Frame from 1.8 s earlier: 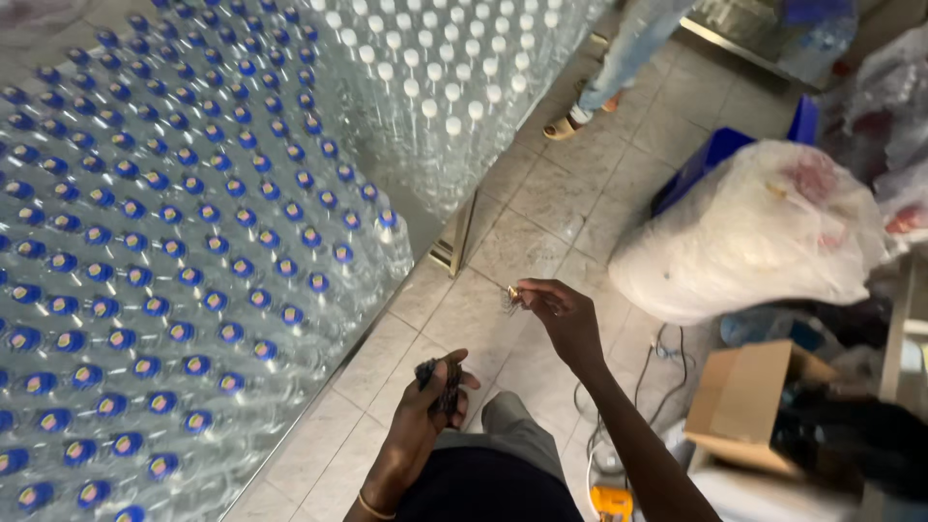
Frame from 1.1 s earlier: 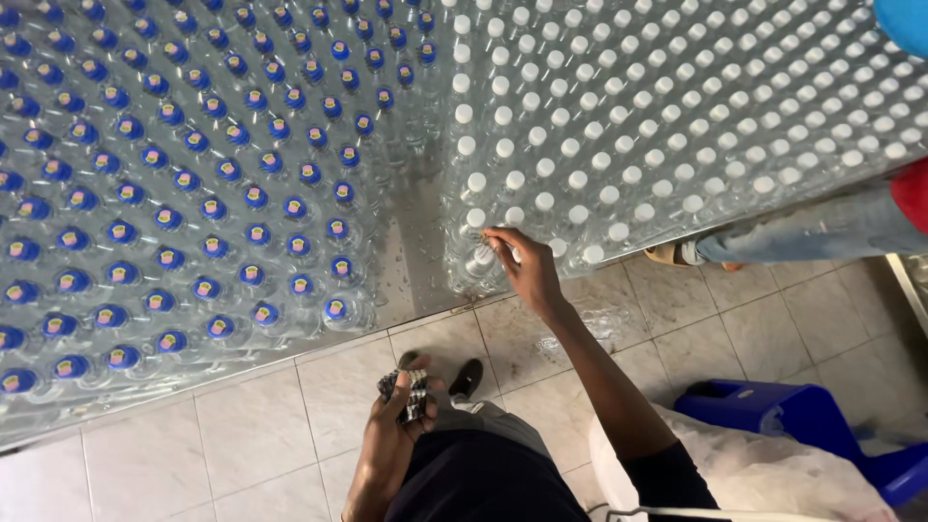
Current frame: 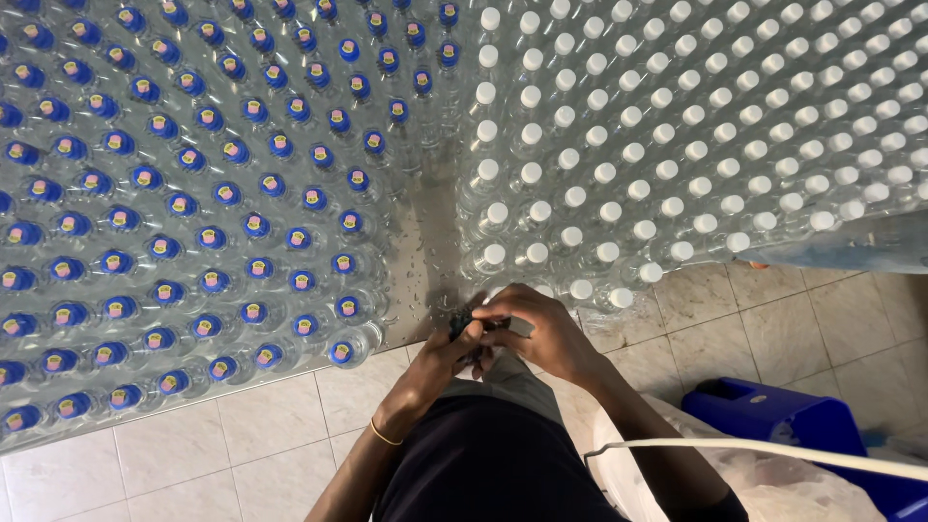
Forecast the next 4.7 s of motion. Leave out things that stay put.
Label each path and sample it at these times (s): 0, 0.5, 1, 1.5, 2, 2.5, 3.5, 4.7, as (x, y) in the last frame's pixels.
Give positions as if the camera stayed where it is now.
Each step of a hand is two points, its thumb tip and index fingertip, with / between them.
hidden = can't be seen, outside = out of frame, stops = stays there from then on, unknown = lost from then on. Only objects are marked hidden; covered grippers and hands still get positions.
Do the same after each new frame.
bundle of dark plastic cap seals: (465, 326) (437, 294) (472, 282) (473, 280) (448, 269) (475, 271) (468, 216) (467, 185)
clear plastic cap seal: hidden hidden hidden hidden hidden (488, 253) (498, 206) (499, 207)
left hand: (477, 321)/(500, 330) (441, 272)/(452, 263) (482, 258)/(500, 253) (491, 266)/(487, 250) (461, 251)/(471, 239) (493, 251)/(514, 268) (487, 201)/(501, 211) (479, 162)/(484, 167)
right hand: (482, 341)/(475, 311) (490, 246)/(482, 230) (500, 255)/(494, 238) (507, 250)/(489, 233) (495, 261)/(491, 230) (496, 264)/(489, 240) (500, 221)/(496, 189) (499, 153)/(481, 145)

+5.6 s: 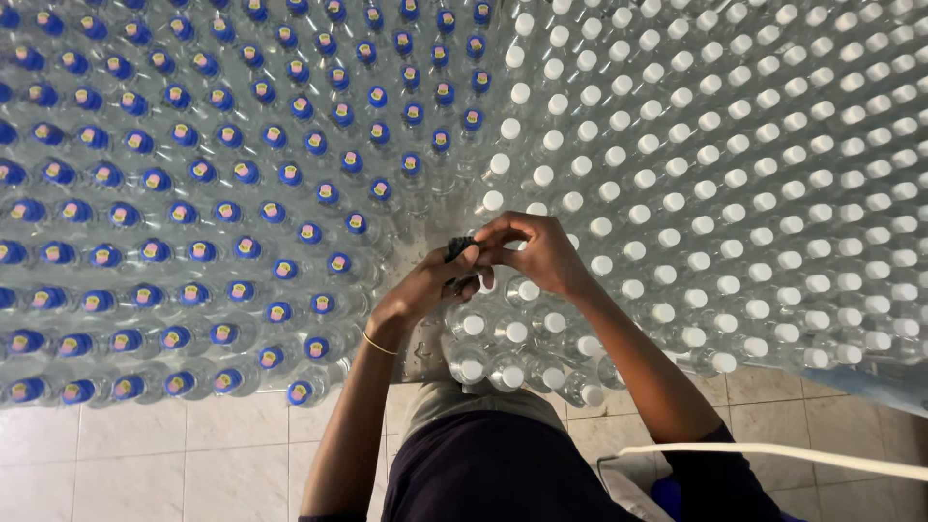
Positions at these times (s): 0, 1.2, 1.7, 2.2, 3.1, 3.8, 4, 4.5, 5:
bundle of dark plastic cap seals: (460, 257) (460, 210) (449, 219) (469, 230) (468, 166) (502, 171) (503, 169) (522, 170) (526, 175)
clear plastic cap seal: (476, 245) (494, 196) (491, 196) hidden hidden hidden hidden hidden hidden
clear plastic cap seal: hidden hidden hidden (496, 203) (499, 159) hidden hidden hidden hidden
clear plastic cap seal: hidden hidden hidden hidden hidden (521, 156) (532, 153) (548, 161) (549, 168)
left hand: (477, 244)/(493, 255) (475, 198)/(484, 201) (456, 197)/(473, 199) (482, 216)/(497, 225) (482, 151)/(489, 166) (524, 154)/(528, 178) (523, 154)/(526, 176) (537, 151)/(539, 176) (548, 157)/(546, 179)
right hand: (479, 261)/(478, 238) (489, 211)/(490, 176) (485, 210)/(487, 182) (506, 202)/(504, 186) (500, 170)/(498, 141) (521, 174)/(522, 147) (544, 155)/(543, 137) (558, 155)/(551, 139) (546, 176)/(549, 155)

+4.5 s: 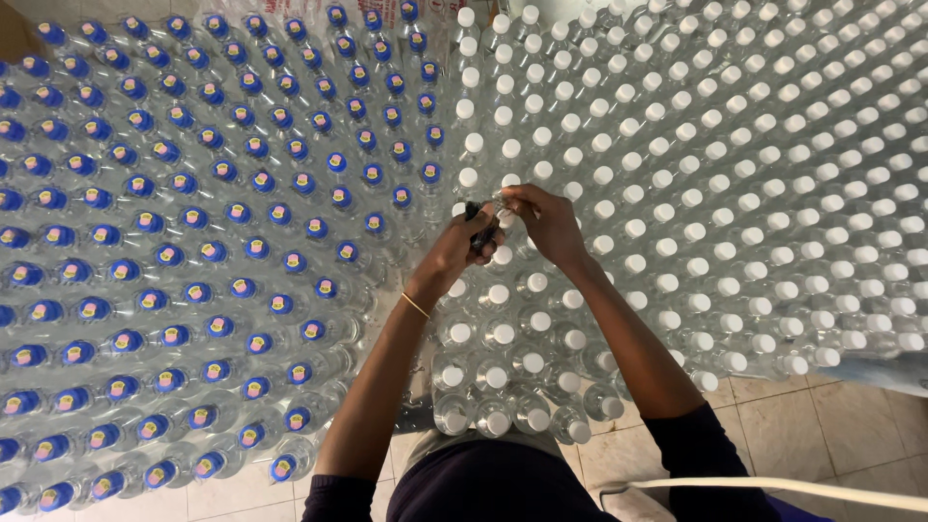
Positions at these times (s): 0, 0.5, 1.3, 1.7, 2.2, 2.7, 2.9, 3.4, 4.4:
bundle of dark plastic cap seals: (478, 225) (484, 227) (491, 241) (453, 250) (480, 267) (483, 266) (478, 265) (500, 260) (476, 258)
clear plastic cap seal: hidden hidden (509, 226) (498, 232) (506, 255) (506, 255) (506, 256) hidden hidden
left hand: (490, 205)/(496, 228) (502, 209)/(504, 228) (512, 230)/(518, 248) (470, 240)/(470, 230) (495, 253)/(503, 271) (495, 252)/(504, 269) (491, 250)/(499, 265) (524, 242)/(528, 264) (490, 236)/(500, 236)
right hand: (514, 203)/(505, 189) (506, 223)/(506, 203) (511, 247)/(514, 214) (511, 238)/(506, 221) (507, 267)/(504, 246) (503, 265)/(499, 242) (505, 261)/(504, 241) (529, 254)/(536, 234) (542, 248)/(539, 230)

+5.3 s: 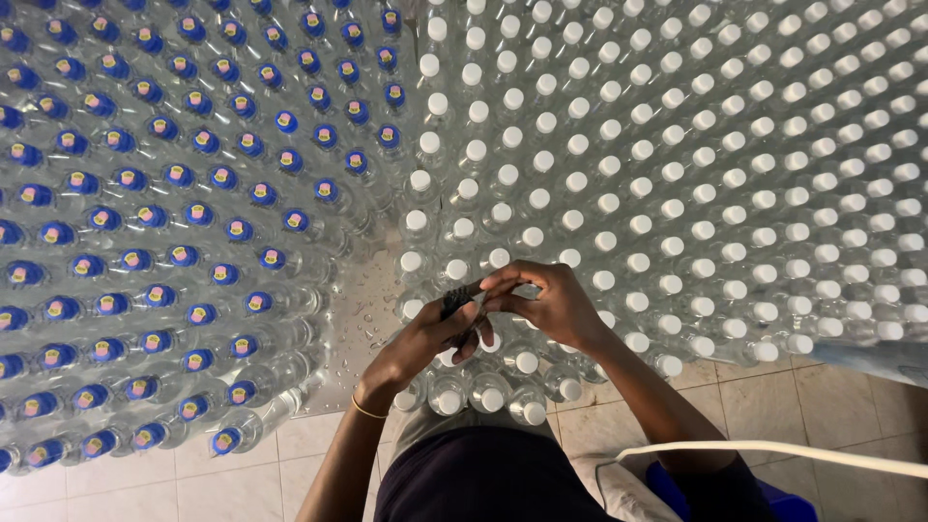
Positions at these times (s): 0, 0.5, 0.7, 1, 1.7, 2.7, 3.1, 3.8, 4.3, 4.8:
bundle of dark plastic cap seals: (460, 307) (370, 347) (364, 355) (363, 358) (364, 352) (411, 337) (398, 331) stops
clear plastic cap seal: (480, 294) (449, 265) (448, 274) (449, 273) (452, 274) hidden hidden hidden hidden hidden
clear plastic cap seal: hidden hidden hidden hidden hidden (489, 268) (496, 245) (493, 252) stops
left hand: (477, 303)/(495, 290) (376, 333)/(395, 311) (370, 340)/(392, 319) (365, 345)/(390, 322) (369, 339)/(395, 315) (428, 312)/(457, 342) (401, 316)/(428, 302) (407, 308)/(441, 330) (397, 311)/(433, 310) (401, 312)/(429, 299)
right hand: (487, 308)/(484, 285) (461, 268)/(450, 249) (459, 280)/(449, 264) (457, 274)/(445, 263) (446, 286)/(444, 253) (496, 271)/(491, 249) (507, 247)/(490, 232) stops

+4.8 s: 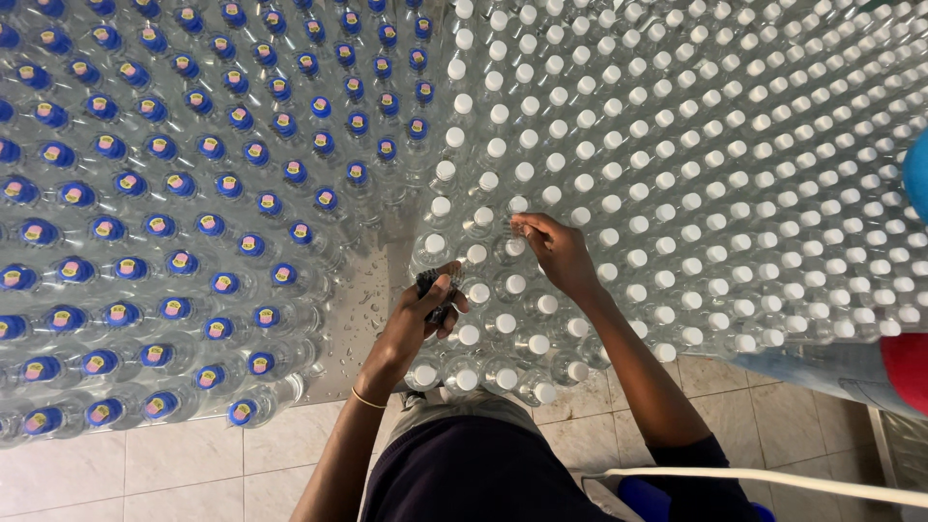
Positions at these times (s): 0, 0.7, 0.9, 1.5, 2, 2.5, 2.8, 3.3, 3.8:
bundle of dark plastic cap seals: (434, 294) (435, 294) (434, 296) (444, 307) (483, 351) (461, 342) (469, 344) (478, 352) (464, 360)
clear plastic cap seal: hidden hidden hidden hidden (502, 336) (554, 234) stops
left hand: (444, 276)/(461, 271) (443, 276)/(458, 268) (443, 277)/(458, 269) (449, 285)/(464, 274) (504, 351)/(524, 348) (473, 327)/(484, 309) (478, 326)/(486, 306) (483, 333)/(487, 311) (472, 340)/(480, 316)
right hand: (527, 229)/(514, 216) (532, 236)/(515, 224) (518, 255)/(513, 233) (513, 257)/(519, 240) (501, 353)/(509, 331) (561, 225)/(559, 211) (562, 220)/(551, 208) (563, 240)/(554, 220) (547, 244)/(543, 216)

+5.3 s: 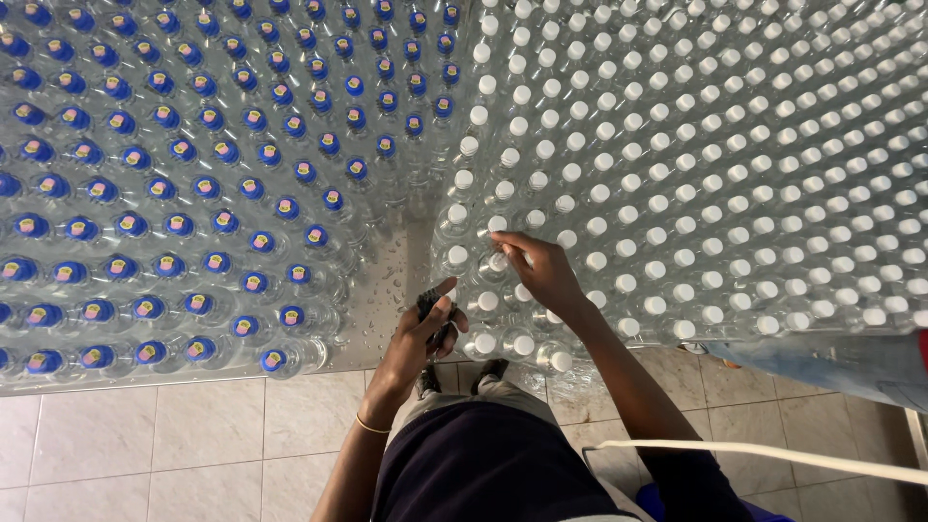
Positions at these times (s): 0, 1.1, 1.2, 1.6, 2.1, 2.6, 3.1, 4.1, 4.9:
bundle of dark plastic cap seals: (434, 315) (469, 317) (474, 316) (519, 323) (502, 313) (491, 297) (487, 295) (472, 298) (451, 304)
clear plastic cap seal: hidden hidden hidden (530, 313) (549, 274) (538, 246) (539, 250) (535, 251) hidden
left hand: (444, 296)/(455, 282) (471, 293)/(485, 280) (479, 296)/(485, 280) (539, 320)/(551, 331) (519, 300)/(524, 283) (507, 269)/(530, 299) (499, 269)/(525, 292) (484, 278)/(485, 263) (462, 285)/(465, 271)
right hand: (505, 248)/(490, 233) (506, 275)/(503, 245) (509, 296)/(511, 270) (529, 336)/(532, 313) (556, 272)/(550, 260) (549, 238)/(540, 226) (541, 254)/(547, 242) (536, 263)/(539, 244) (497, 272)/(483, 248)

